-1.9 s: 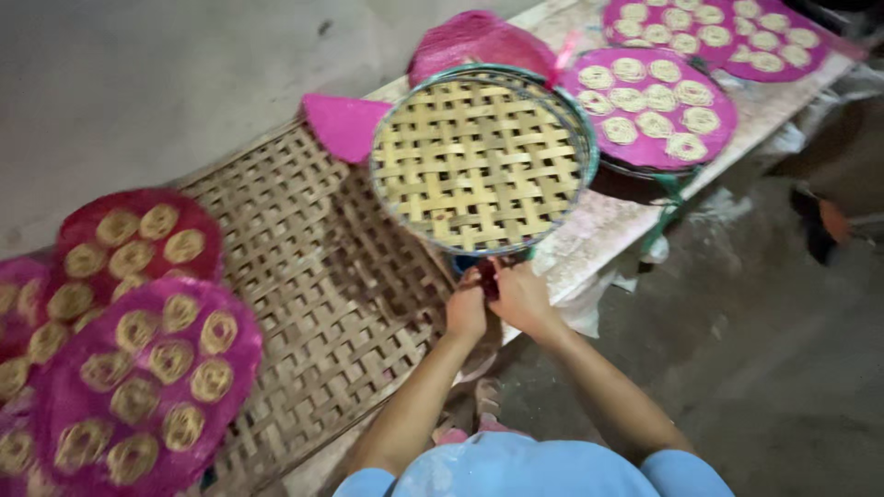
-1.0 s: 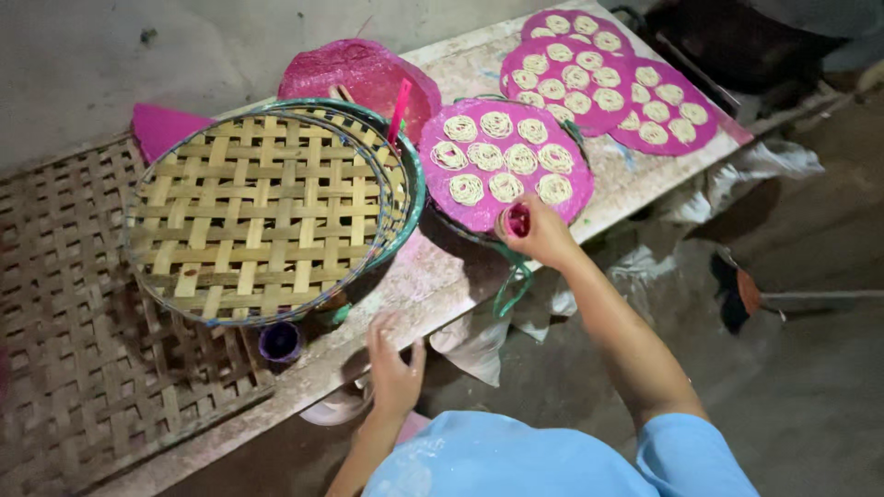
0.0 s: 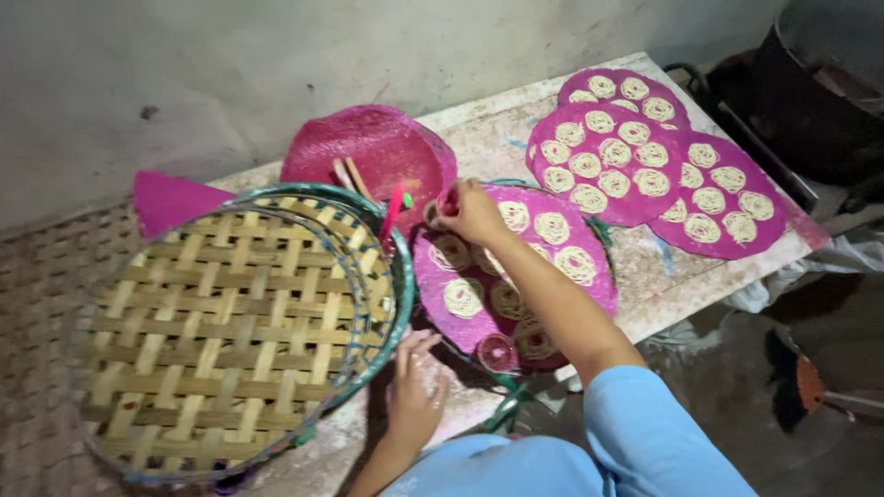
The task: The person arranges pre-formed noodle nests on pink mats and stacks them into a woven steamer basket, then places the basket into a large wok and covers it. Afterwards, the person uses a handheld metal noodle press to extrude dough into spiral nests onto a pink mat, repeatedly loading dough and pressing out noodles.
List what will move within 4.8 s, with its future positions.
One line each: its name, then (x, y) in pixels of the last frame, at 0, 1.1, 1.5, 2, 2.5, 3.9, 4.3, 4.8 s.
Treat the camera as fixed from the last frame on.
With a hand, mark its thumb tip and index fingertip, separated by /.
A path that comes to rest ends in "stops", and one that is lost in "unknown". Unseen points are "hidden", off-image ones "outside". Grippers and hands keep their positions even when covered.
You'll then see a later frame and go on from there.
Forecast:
round woven bamboo tray: (221, 345) (151, 346) (516, 269) stops
pink mat with noodle nests: (605, 163) (605, 163) (605, 163) (605, 163) (605, 163) (600, 166) (606, 161) (646, 102)
left hand: (444, 374)/(437, 340) (95, 491)/(60, 488) (406, 338)/(388, 313) (441, 321)/(417, 302) (492, 350)/(474, 313) (534, 165)/(529, 168) (540, 157)/(529, 156) (553, 82)/(543, 88)
right hand: (439, 223)/(454, 192) (438, 296)/(431, 257) (640, 264)/(645, 233) (616, 254)/(619, 232) (654, 244)/(663, 220) (672, 131)/(678, 133) (671, 126)/(676, 129) (728, 47)/(733, 51)

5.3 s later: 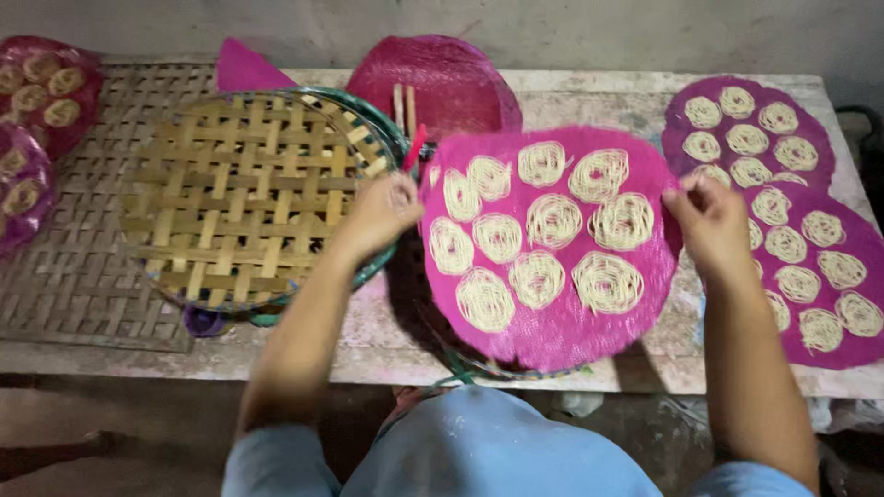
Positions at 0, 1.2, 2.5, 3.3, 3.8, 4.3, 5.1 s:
round woven bamboo tray: (238, 200) (238, 200) (238, 200) (238, 200) (261, 198) (372, 155) (506, 267)
pink mat with noodle nests: (550, 246) (520, 275) stops
small purple cup: (204, 320) (205, 308) (421, 190) (443, 196) (443, 196) hidden hidden
left hand: (421, 208)/(414, 204) (225, 315)/(169, 302) (437, 211)/(411, 160) (439, 236)/(420, 186) (182, 273)/(150, 271) (245, 253)/(237, 228) (417, 274)/(392, 264)
right hand: (671, 195)/(672, 201) (626, 233)/(630, 230) (547, 355)/(550, 344) (646, 217)/(654, 210) (533, 195)/(533, 188) (619, 241)/(607, 191) (647, 306)/(664, 275)

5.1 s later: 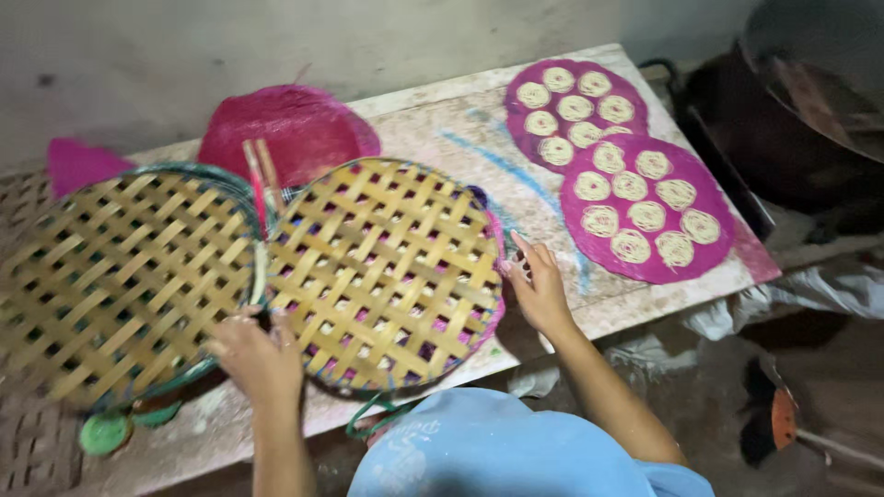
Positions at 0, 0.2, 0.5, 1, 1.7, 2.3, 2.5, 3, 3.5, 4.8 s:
pink mat with noodle nests: (645, 207) (645, 207) (649, 212) (648, 215) (673, 205) (409, 218) (396, 257) (379, 260) stops
small light green cup: (105, 432) (105, 432) (105, 432) (105, 432) (105, 432) (105, 432) (105, 432) (87, 432) (49, 437) (371, 253)
left hand: (287, 306)/(260, 304) (418, 251)/(409, 232) (584, 187)/(569, 191) (582, 194)/(570, 194) (606, 146)/(594, 142) (280, 229)/(276, 226) (291, 288)/(284, 285) (115, 427)/(48, 439) (81, 431)/(21, 424) (318, 356)/(260, 271)
right hand: (511, 267)/(516, 235) (631, 245)/(637, 226) (740, 229)/(746, 234) (735, 222)/(744, 234) (763, 182)/(763, 184) (509, 156)/(511, 154) (493, 197)/(496, 195) (532, 211)/(530, 197) (468, 211)/(465, 202) (369, 242)/(363, 235)

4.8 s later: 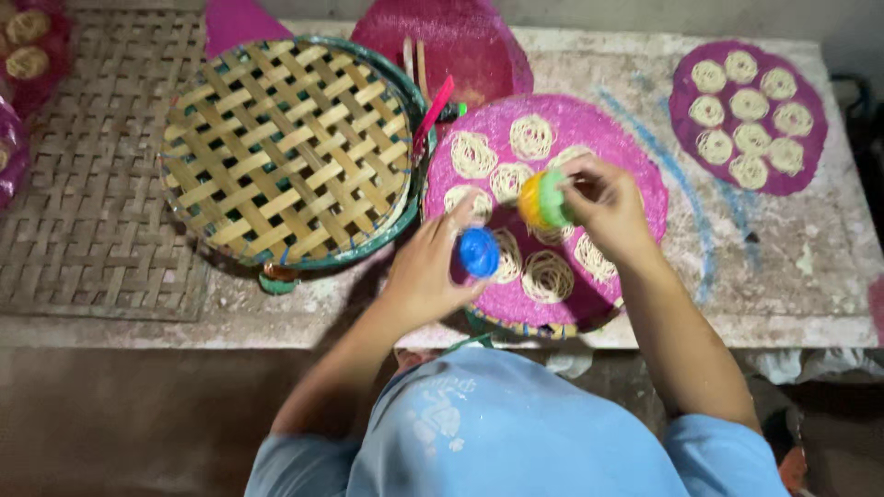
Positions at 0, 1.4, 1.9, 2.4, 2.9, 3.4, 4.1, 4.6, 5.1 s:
round woven bamboo tray: (287, 152) (258, 156) (538, 186) (543, 213) (432, 247) stops
pink mat with noodle nests: (747, 117) (747, 117) (747, 117) (747, 117) (747, 117) (752, 119) (761, 256) (767, 256) (843, 168)
small blue cup: (478, 253) (463, 284) (463, 284) (463, 284) (463, 284) (463, 284) (463, 284) hidden hidden
small orange cup: (532, 202) (494, 114) hidden hidden hidden hidden hidden hidden hidden
small light green cup: (555, 199) (663, 170) stops
left hand: (486, 282)/(471, 186) (193, 236)/(162, 226) (396, 218)/(381, 181) (424, 244)/(406, 212) (398, 247)/(377, 223) (462, 245)/(445, 240) (760, 166)/(753, 160) (742, 172)/(733, 169) (751, 72)/(745, 53)
right hand: (557, 187)/(554, 179) (696, 165)/(703, 149) (712, 239)/(717, 201) (673, 251)/(681, 230) (730, 193)/(737, 183) (721, 163)/(721, 163) (837, 329)/(839, 322) (831, 318)/(834, 320) outside

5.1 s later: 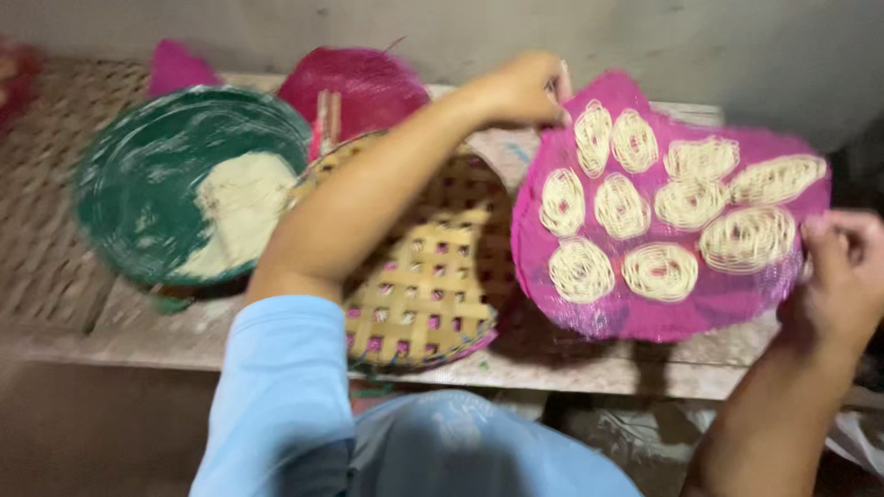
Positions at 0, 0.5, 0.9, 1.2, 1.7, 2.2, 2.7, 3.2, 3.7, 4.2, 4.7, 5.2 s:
round woven bamboo tray: (407, 262) (407, 262) (407, 262) (407, 262) (407, 262) (407, 262) (407, 262) (407, 262) (407, 262) (407, 262) (292, 294) hidden
pink mat with noodle nests: (666, 214) (413, 226) (397, 237) (397, 237) (397, 237) (397, 237) (397, 237) (397, 237) (397, 237) (397, 237) (396, 243) (395, 249)
small light green cup: (518, 212) (518, 212) (518, 212) (518, 212) (518, 212) (518, 212) (518, 212) (518, 212) (518, 212) (518, 212) (513, 210) (515, 230)
green string sling: hidden (352, 377) (352, 377) (347, 387) (296, 383) (219, 356) (190, 311) (211, 338) (207, 340) (240, 299) (249, 274) (246, 271)
left hand: (566, 123)/(561, 106) (289, 213)/(280, 204) (267, 276)/(258, 271) (347, 352)/(334, 316) (269, 359)/(282, 365) (128, 346)/(135, 355) (65, 302)/(66, 287) (42, 284)/(56, 270) (46, 303)/(58, 286) (270, 327)/(287, 315) (321, 313)/(329, 302) (321, 287)/(329, 276)
right hand: (809, 231)/(819, 231) (523, 177)/(526, 177) (552, 215)/(552, 208) (539, 258)/(536, 248) (529, 221)/(517, 229) (531, 254)/(526, 251) (529, 247)/(528, 258) (527, 239)/(536, 238) (536, 257)/(536, 249) (533, 236)/(527, 235) (507, 229)/(502, 226) (514, 250)/(503, 244)

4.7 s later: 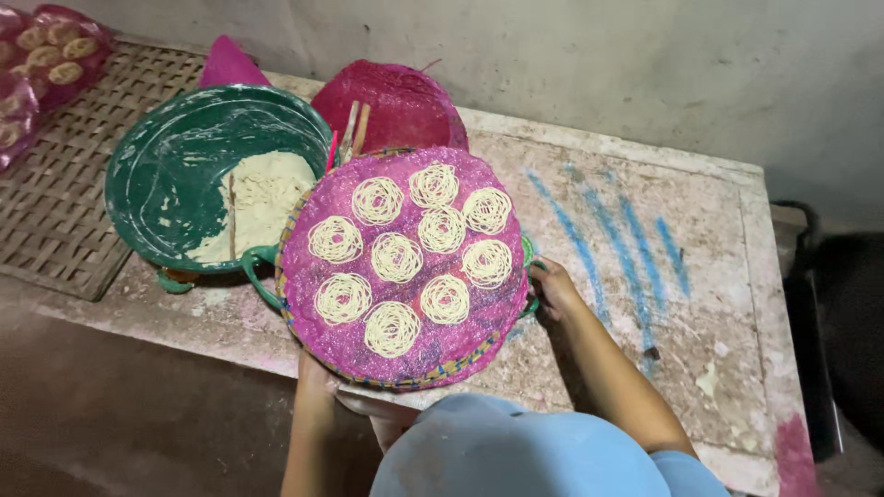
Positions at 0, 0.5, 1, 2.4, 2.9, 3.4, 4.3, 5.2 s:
round woven bamboo tray: (287, 304) hidden hidden (358, 318) (570, 294) hidden hidden hidden
pink mat with noodle nests: (403, 265) (402, 270) (405, 273) (491, 196) (733, 215) (714, 275) (680, 282) (680, 282)
small light green cup: (528, 250) (528, 269) (531, 289) (668, 252) outside (794, 393) (754, 383) (754, 383)
green string sling: (258, 273) (256, 267) (260, 259) hidden hidden (724, 419) (749, 372) (811, 429)
left hand: (322, 321)/(333, 310) (326, 296)/(337, 285) unknown
right hand: (522, 266)/(517, 262) (527, 289)/(517, 281) (530, 308)/(519, 291) (631, 263)/(620, 238) (817, 330)/(807, 289) (733, 398)/(746, 370) (690, 407)/(688, 394) (827, 413)/(811, 412)

